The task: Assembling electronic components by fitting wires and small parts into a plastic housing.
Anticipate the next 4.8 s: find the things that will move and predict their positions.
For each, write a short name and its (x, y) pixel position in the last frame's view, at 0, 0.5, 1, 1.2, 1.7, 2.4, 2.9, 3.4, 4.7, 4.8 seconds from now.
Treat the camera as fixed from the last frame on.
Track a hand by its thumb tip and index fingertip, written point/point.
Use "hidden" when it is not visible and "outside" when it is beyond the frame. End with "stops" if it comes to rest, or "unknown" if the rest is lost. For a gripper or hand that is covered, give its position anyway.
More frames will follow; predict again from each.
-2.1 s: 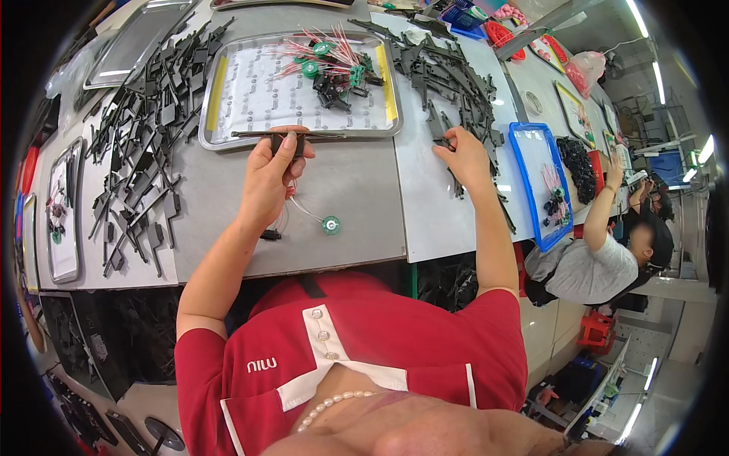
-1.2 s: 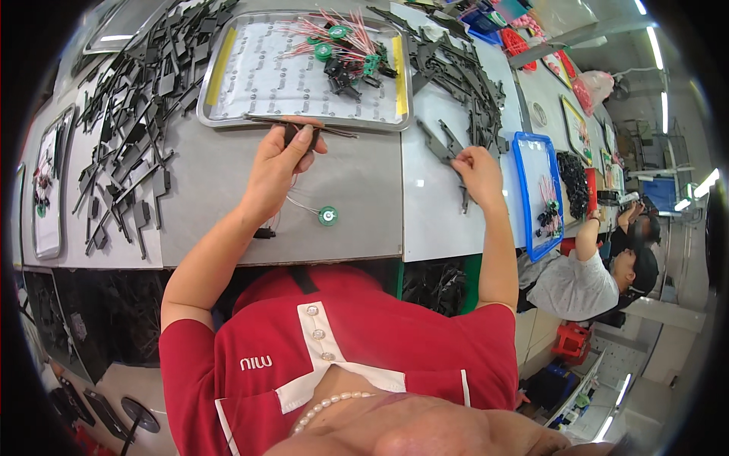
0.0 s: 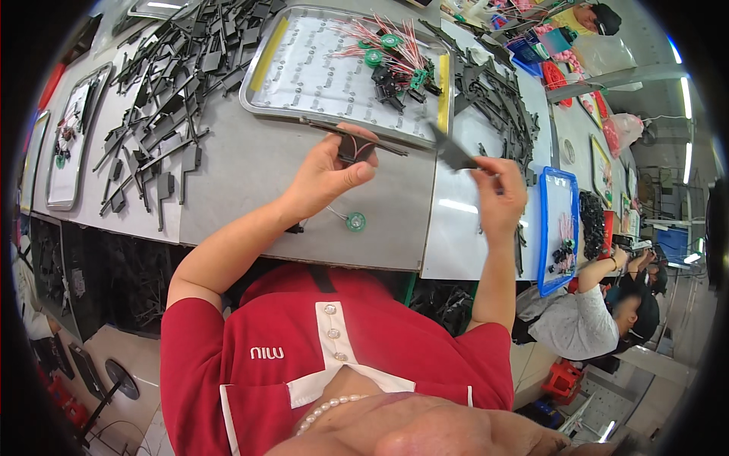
black plastic strip with tab: (354, 142) (354, 162) (355, 161) (354, 160) (357, 157) (330, 163) (350, 179) (393, 172) (374, 171) (375, 172)
wire harness with green speaker: (330, 214) (349, 217) (349, 215) (348, 215) (352, 214) (335, 209) (346, 220) (347, 223) (335, 210) (335, 210)
long black plastic housing cover: (456, 154) (354, 164) (353, 168) (351, 170) (355, 164) (326, 171) (350, 184) (402, 172) (378, 173) (378, 174)
small blue-handled screwdriver: hidden (427, 202) (428, 209) (427, 209) (434, 210) hidden hidden (442, 129) hidden hidden
left hand: (373, 166)/(372, 140) (367, 170)/(377, 149) (371, 171)/(383, 146) (371, 173)/(382, 145) (367, 174)/(381, 150) (353, 175)/(370, 149) (367, 190)/(381, 176) (378, 183)/(385, 182) (362, 161)/(369, 156) (362, 163)/(369, 158)
right hand: (470, 172)/(478, 160) (399, 169)/(407, 158) (399, 173)/(406, 161) (398, 174)/(404, 164) (402, 172)/(411, 162) (397, 178)/(405, 163) (369, 193)/(380, 145) (403, 128)/(388, 128) (375, 180)/(381, 167) (378, 179)/(382, 166)

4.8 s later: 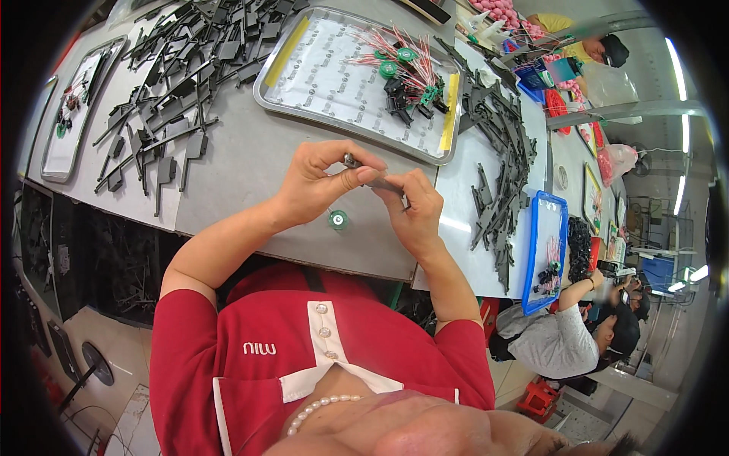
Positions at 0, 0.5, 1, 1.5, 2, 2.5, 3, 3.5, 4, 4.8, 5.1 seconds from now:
black plastic strip with tab: (374, 180) (354, 145) (339, 104) (93, 79) stops
wire harness with green speaker: (333, 214) (320, 183) (331, 190) (62, 112) stops
long black plastic housing cover: (377, 182) (359, 144) (334, 107) (94, 79) stops
black plastic strip with tab: hidden hidden hidden hidden hidden hidden (238, 46) (315, 120) (323, 136) (289, 154) (274, 138)
wire harness with green speaker: hidden hidden hidden hidden hidden hidden (412, 83) (378, 110) (353, 187) (359, 198) (379, 187)
small blue-handled screwdriver: hidden (432, 196) (424, 209) (450, 176) (440, 184) (440, 176) (442, 148) (445, 105) (415, 164) (442, 177) (486, 193)
left hand: (370, 171)/(376, 166) (331, 109)/(351, 105) (309, 113)/(336, 85) unknown
right hand: (380, 188)/(386, 175) (392, 182)/(409, 164) (400, 194)/(422, 166) (476, 147)/(462, 134) (463, 149)/(451, 140) (441, 143)/(429, 140) (426, 78)/(435, 63) (406, 127)/(421, 94) (382, 165)/(377, 163) (424, 167)/(416, 167) (465, 167)/(460, 143)

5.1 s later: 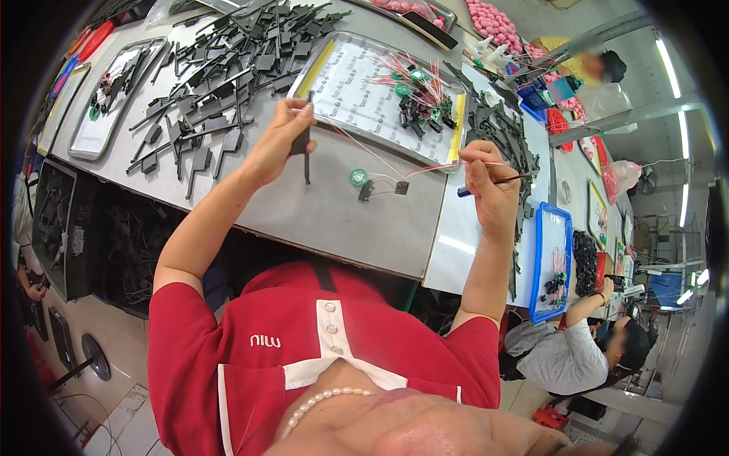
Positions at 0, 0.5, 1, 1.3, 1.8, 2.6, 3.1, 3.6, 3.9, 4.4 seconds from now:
black plastic strip with tab: (304, 139) (416, 139) (394, 193) (404, 188) (395, 188) (396, 171) (395, 172) (393, 176) (387, 172) (385, 175)
wire harness with green speaker: (395, 184) (392, 214) (349, 226) (347, 227) (346, 227) (338, 228) stops
small blue-handled screwdriver: (487, 186) (482, 180) (466, 182) (467, 178) (462, 178) (458, 184) (450, 186) (448, 185) (433, 187) (426, 180)
left hand: (308, 105)/(312, 108) (432, 115)/(441, 116) (414, 171)/(427, 179) (419, 165)/(433, 168) (416, 160)/(431, 171) (414, 169)/(421, 163) (413, 171)/(415, 165) (412, 171)/(415, 166) (410, 162)/(416, 161) (405, 158)/(412, 159)
right hand: (469, 163)/(464, 144) (453, 158)/(448, 147) (437, 167)/(434, 160) (436, 160)/(435, 153) (433, 157)/(433, 151) (429, 167)/(433, 161) (427, 165)/(427, 164) (424, 163)/(422, 164) (427, 160)/(424, 145) (422, 169)/(419, 145)

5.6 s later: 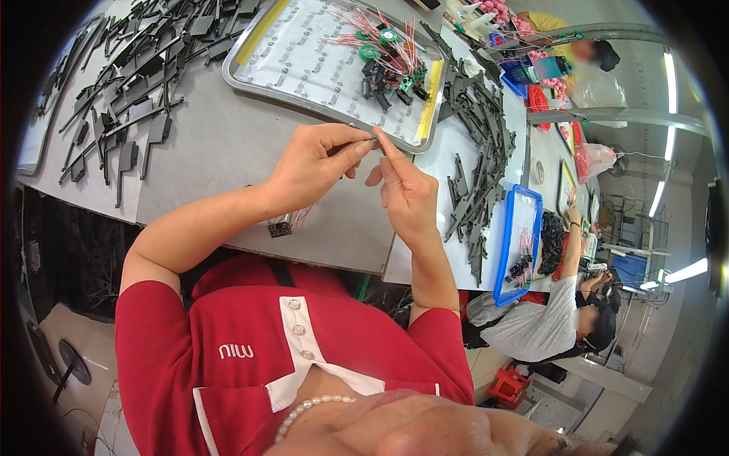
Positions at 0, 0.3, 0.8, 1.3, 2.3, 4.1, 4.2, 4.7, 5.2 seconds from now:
black plastic strip with tab: (339, 156) (339, 155) (345, 172) (354, 167) (339, 179) (341, 180) (341, 181) (345, 186) (347, 182)
wire harness with green speaker: (281, 226) (281, 225) (283, 225) (270, 207) (262, 201) (264, 204) (264, 205) (242, 175) (244, 174)
small blue-handled screwdriver: (387, 169) (393, 168) (402, 166) (417, 164) (382, 167) (376, 176) stops
left hand: (367, 146)/(372, 144) (366, 148)/(369, 143) (365, 152)/(371, 146) (364, 158)/(367, 165) (346, 170)/(347, 167) (343, 169)/(343, 170) stops
right hand: (382, 166)/(379, 127) (383, 168)/(378, 127) (394, 148)/(382, 131) (415, 141)/(405, 139) (371, 171)/(369, 164) (378, 177)/(362, 166) (376, 176)/(362, 168) (376, 179)/(363, 174) (382, 179)/(365, 170)

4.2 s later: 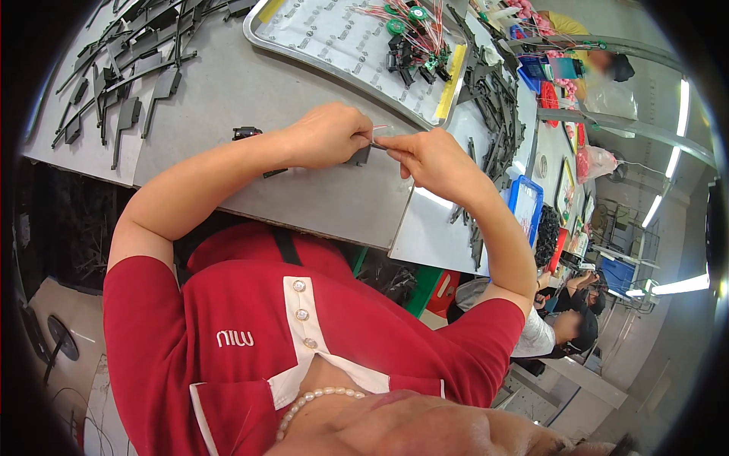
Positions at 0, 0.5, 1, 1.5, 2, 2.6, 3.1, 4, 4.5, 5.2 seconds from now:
black plastic strip with tab: (357, 152) (360, 158) (362, 153) (360, 154) (360, 152) (364, 146) (420, 84) (423, 83) (435, 90) (424, 88)
wire harness with green speaker: (273, 171) (251, 138) (254, 137) (251, 137) (252, 137) (252, 135) (347, 130) (376, 112) (356, 147) (339, 131)
small blue-handled screwdriver: (393, 152) (390, 155) (393, 152) (390, 151) (391, 149) (394, 143) (455, 136) (452, 139) (460, 151) (443, 156)
left hand: (360, 141)/(357, 143) (357, 145)/(356, 148) (357, 141)/(359, 144) (355, 142)/(357, 144) (356, 140)/(358, 143) (363, 136)/(365, 137) (390, 113)/(379, 66) (375, 102)/(377, 104) (385, 99)/(372, 121) (404, 70)/outside
right hand: (394, 150)/(380, 141) (394, 153)/(379, 146) (399, 154)/(382, 143) (398, 154)/(378, 146) (399, 150)/(382, 143) (401, 144)/(401, 138) (438, 122)/(446, 112) (438, 122)/(432, 111) (449, 131)/(439, 114) (432, 132)/(422, 117)

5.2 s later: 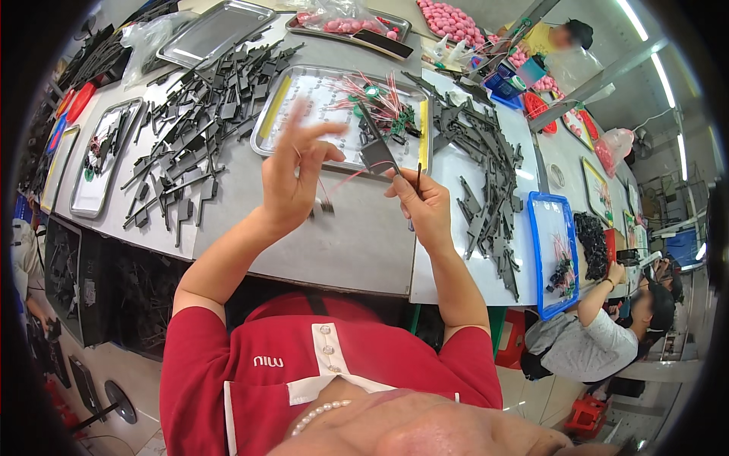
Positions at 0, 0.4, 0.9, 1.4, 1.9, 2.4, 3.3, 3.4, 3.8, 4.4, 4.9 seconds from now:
black plastic strip with tab: (378, 149) (365, 169) (361, 175) (346, 158) (353, 155) (346, 204) (332, 229) (333, 228) (348, 205) stops
wire harness with green speaker: (327, 202) (348, 219) (343, 238) (324, 224) (329, 210) (333, 230) (339, 203) (340, 203) (336, 183) stops
small blue-handled screwdriver: (416, 196) (402, 197) (428, 171) (403, 206) (393, 210) (405, 212) (405, 208) (405, 206) (407, 201) (402, 205) (402, 207)
left hand: (322, 143)/(308, 93) (363, 171)/(387, 159) (378, 204)/(398, 180) (366, 157)/(369, 142) (351, 139)/(367, 127) (370, 188)/(378, 192) (365, 207)/(366, 227) (365, 210)/(366, 227) (365, 205)/(367, 209) stops
right hand: (397, 180)/(388, 172) (384, 184)/(377, 175) (396, 169)/(392, 152) (376, 207)/(373, 205) (367, 208)/(364, 204) (376, 211)/(375, 206) (378, 209)/(373, 202) (379, 208)/(374, 199) (382, 200)/(380, 192) stops

